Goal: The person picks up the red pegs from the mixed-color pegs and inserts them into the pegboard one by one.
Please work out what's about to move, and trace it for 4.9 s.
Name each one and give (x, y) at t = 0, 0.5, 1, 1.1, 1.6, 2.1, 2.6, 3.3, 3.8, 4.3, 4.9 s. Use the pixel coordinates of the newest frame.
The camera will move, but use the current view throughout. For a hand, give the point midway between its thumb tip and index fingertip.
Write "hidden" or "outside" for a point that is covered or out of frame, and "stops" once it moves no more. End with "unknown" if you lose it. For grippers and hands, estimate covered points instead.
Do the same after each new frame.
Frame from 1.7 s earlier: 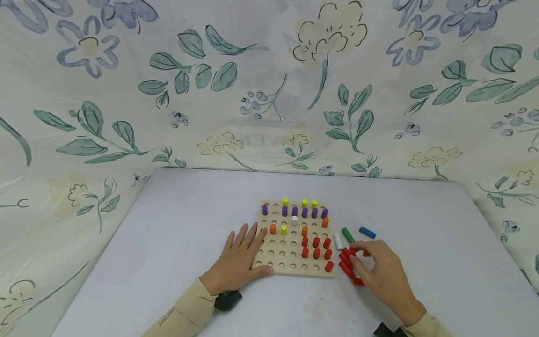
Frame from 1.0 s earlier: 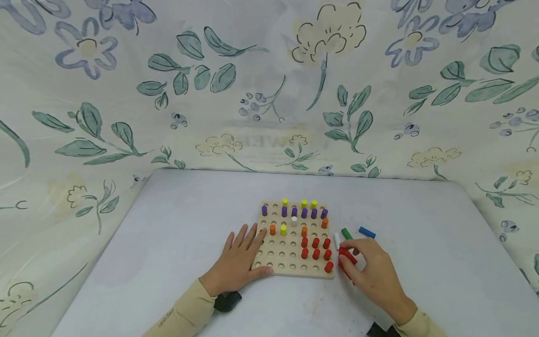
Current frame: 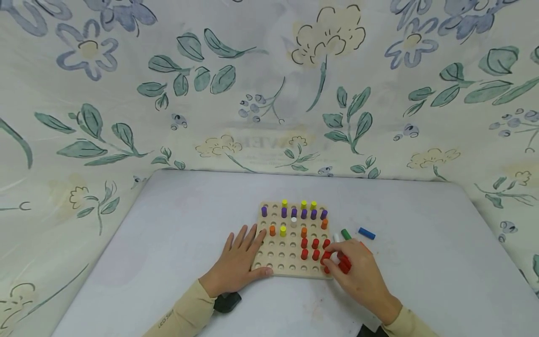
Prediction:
red peg: (327, 256) (322, 258) (320, 262) (319, 263) (318, 265) stops
right hand: (311, 255) (306, 258) (305, 261) (304, 262) (303, 265) (302, 266) (302, 267) (311, 264) (323, 261) (332, 255) (335, 251)

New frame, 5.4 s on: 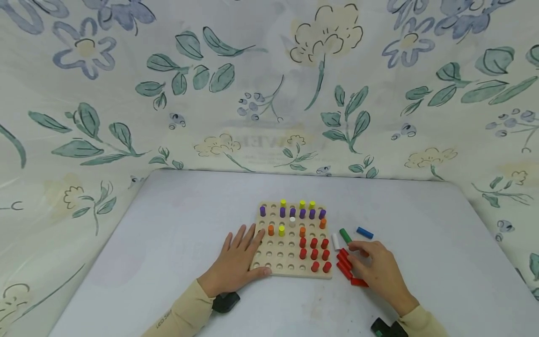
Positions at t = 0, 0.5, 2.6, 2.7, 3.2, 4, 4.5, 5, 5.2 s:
red peg: (345, 254) (346, 253) (353, 247) (353, 247) (352, 247) (344, 246) (338, 246) (332, 247) (328, 246)
right hand: (333, 250) (333, 252) (337, 248) (338, 248) (337, 248) (329, 248) (323, 245) (317, 247) (313, 247)

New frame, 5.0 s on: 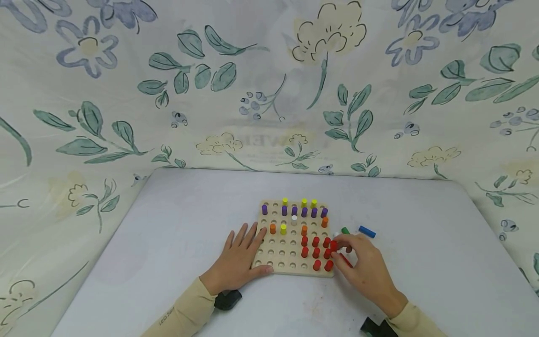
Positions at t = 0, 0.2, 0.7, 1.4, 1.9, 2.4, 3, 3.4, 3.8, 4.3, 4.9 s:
red peg: (334, 246) (330, 246) (323, 249) (315, 251) (313, 254) (308, 259) (307, 262) stops
right hand: (318, 246) (315, 246) (306, 248) (299, 251) (296, 255) (294, 259) (292, 262) (292, 261) (291, 262) (292, 265) (294, 261)

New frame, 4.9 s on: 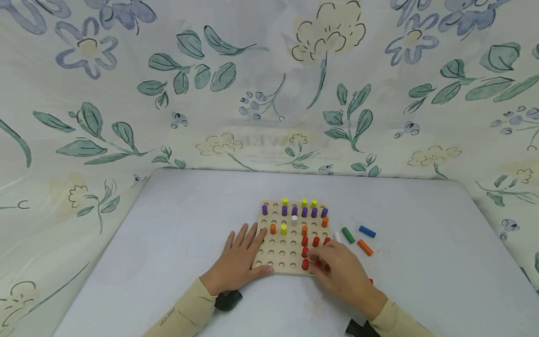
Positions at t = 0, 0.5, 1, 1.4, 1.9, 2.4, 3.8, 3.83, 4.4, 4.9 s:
right hand: (294, 261) (306, 254) (320, 250) (327, 248) (329, 248) (328, 250) (326, 256) (326, 257) (326, 255) (326, 251)

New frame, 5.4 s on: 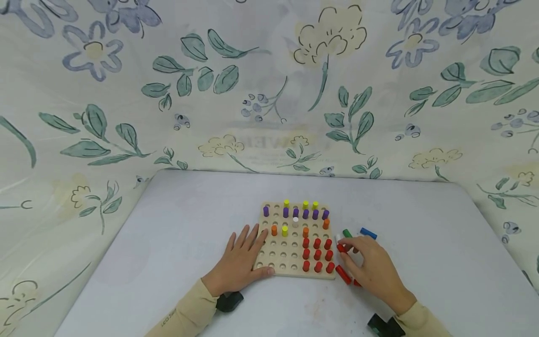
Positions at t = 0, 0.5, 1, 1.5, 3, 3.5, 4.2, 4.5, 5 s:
red peg: (342, 248) (334, 245) (328, 241) (322, 237) (297, 238) stops
right hand: (324, 249) (319, 244) (313, 241) (307, 237) (283, 238) (281, 239) (282, 240) (281, 241) (283, 237)

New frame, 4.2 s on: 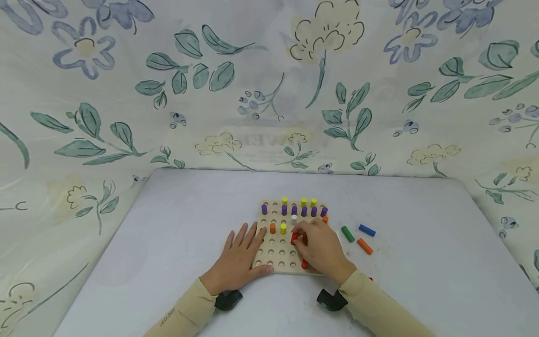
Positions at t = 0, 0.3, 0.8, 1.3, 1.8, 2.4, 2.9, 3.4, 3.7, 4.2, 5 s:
right hand: (280, 238) (279, 239) (281, 235) (288, 234) (296, 233) (315, 234) (328, 241) (341, 251) (343, 256) (342, 271) (342, 278)

